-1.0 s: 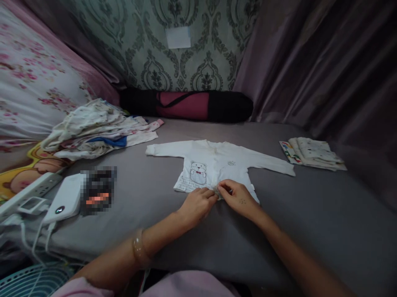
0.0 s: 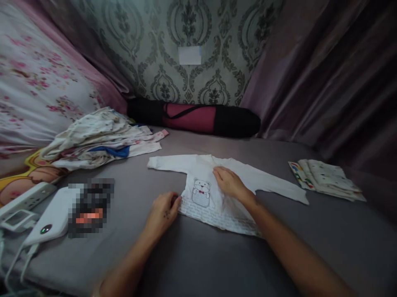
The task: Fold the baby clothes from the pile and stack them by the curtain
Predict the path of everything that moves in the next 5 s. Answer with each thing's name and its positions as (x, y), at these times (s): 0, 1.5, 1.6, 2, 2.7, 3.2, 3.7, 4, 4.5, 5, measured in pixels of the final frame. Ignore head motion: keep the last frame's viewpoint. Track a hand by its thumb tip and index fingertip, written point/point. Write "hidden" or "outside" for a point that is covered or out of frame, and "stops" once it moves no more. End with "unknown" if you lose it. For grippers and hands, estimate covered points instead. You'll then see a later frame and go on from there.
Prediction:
left hand: (180, 198)/(180, 199) (183, 202)/(183, 201) (183, 201)/(182, 201) (201, 197)/(201, 193) (254, 194)/(253, 185) (255, 199)/(253, 185) (250, 185)/(250, 178) (248, 172)/(250, 168) (249, 165)/(247, 166) (250, 164)/(247, 165)
right hand: (214, 173)/(211, 173) (202, 156)/(201, 155) (213, 152)/(208, 154) (271, 202)/(267, 208) (260, 222)/(262, 225) (259, 234)/(256, 233) (264, 189)/(258, 193) (252, 184)/(248, 177) (258, 186)/(261, 179) (295, 195)/(292, 189)

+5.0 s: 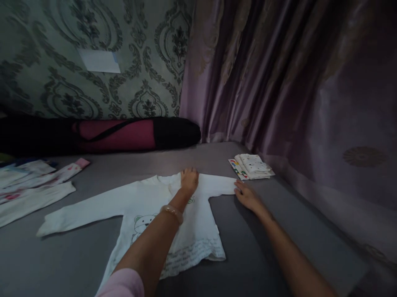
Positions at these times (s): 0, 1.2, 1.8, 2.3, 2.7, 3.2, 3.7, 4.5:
white baby shirt with bear print: (169, 219) (171, 218) (171, 215) (166, 221) (164, 224) (163, 224) (162, 225) (166, 216)
left hand: (198, 173)/(197, 174) (199, 186)/(193, 176) (184, 230)/(180, 208) (169, 261)/(171, 230) (154, 292)/(158, 273) (162, 279)/(167, 273) (162, 293)/(166, 286) (104, 282)/(110, 257)
right hand: (237, 189)/(235, 183) (234, 187)/(233, 179) (184, 214)/(182, 197) (190, 275)/(181, 243) (190, 283)/(184, 276) (174, 242)/(176, 244) (168, 264)/(166, 264) (112, 240)/(119, 213)

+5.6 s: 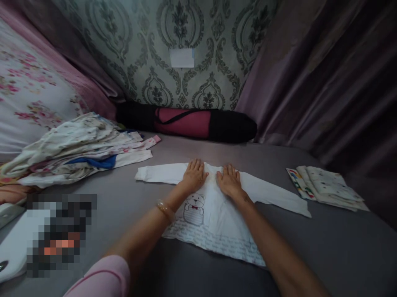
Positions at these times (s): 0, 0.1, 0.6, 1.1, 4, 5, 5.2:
left hand: (208, 174)/(204, 163) (206, 172)/(204, 162) (207, 214)/(210, 197) (189, 228)/(190, 204) (212, 171)/(210, 162) (205, 171)/(207, 167) (206, 171)/(205, 167)
right hand: (218, 173)/(225, 166) (214, 174)/(218, 164) (212, 211)/(211, 192) (238, 237)/(239, 214) (244, 173)/(243, 168) (232, 180)/(239, 172) (232, 178)/(238, 171)

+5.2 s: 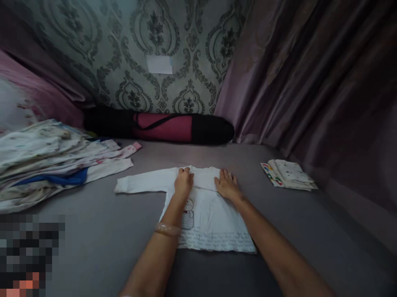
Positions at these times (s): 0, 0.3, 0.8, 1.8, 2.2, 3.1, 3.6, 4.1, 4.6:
left hand: (192, 174)/(190, 171) (182, 165)/(179, 163) (163, 162)/(162, 163) (191, 173)/(192, 172) (148, 165)/(147, 167) (126, 183)/(121, 187) (116, 179)/(115, 177) (122, 164)/(122, 168) (189, 155)/(188, 160)
right hand: (216, 178)/(221, 170) (198, 182)/(200, 173) (181, 182)/(187, 171) (205, 176)/(212, 169) (219, 175)/(227, 170) (167, 180)/(174, 169) (167, 180)/(174, 169) (165, 179)/(172, 169) (214, 166)/(200, 170)

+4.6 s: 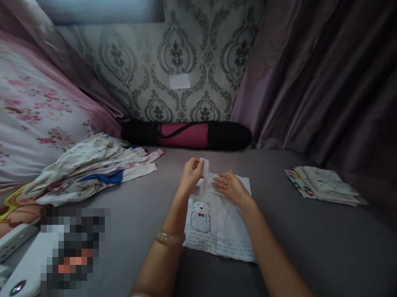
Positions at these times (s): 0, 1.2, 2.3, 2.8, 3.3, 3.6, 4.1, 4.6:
left hand: (206, 160)/(205, 165) (196, 184)/(201, 174) (208, 184)/(199, 175) (191, 175)/(186, 169) (185, 178)/(182, 173) (191, 180)/(191, 175) (231, 204)/(239, 196) (244, 226)/(248, 216)
right hand: (231, 171)/(217, 175) (239, 184)/(238, 179) (221, 187)/(227, 179) (216, 186)/(221, 177) (195, 185)/(196, 176) (203, 182)/(204, 174) (238, 210)/(239, 192) (250, 284)/(239, 248)

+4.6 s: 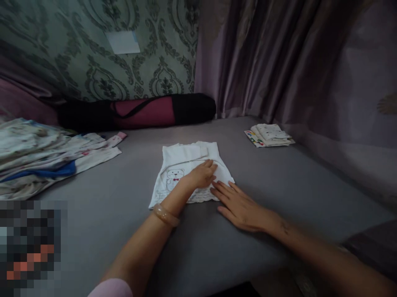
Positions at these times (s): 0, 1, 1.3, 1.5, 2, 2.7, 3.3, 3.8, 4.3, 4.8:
white baby shirt with bear print: (192, 172) (194, 174) (194, 173) (193, 173) (194, 172) (192, 151) stops
left hand: (213, 176)/(216, 169) (151, 202)/(165, 196) (151, 198)/(164, 189) (152, 198)/(163, 189) (155, 198)/(166, 191) (162, 143)/(167, 143) (166, 144)/(167, 146) (164, 144)/(163, 146) (183, 152)/(184, 146) (182, 154)/(172, 147)
right hand: (219, 210)/(209, 191) (239, 192)/(229, 187) (238, 186)/(229, 184) (239, 189)/(228, 182) (234, 186)/(226, 185) (218, 136)/(215, 137) (216, 140)/(216, 140) (216, 139)/(218, 141) (185, 152)/(183, 145) (195, 150)/(193, 143)

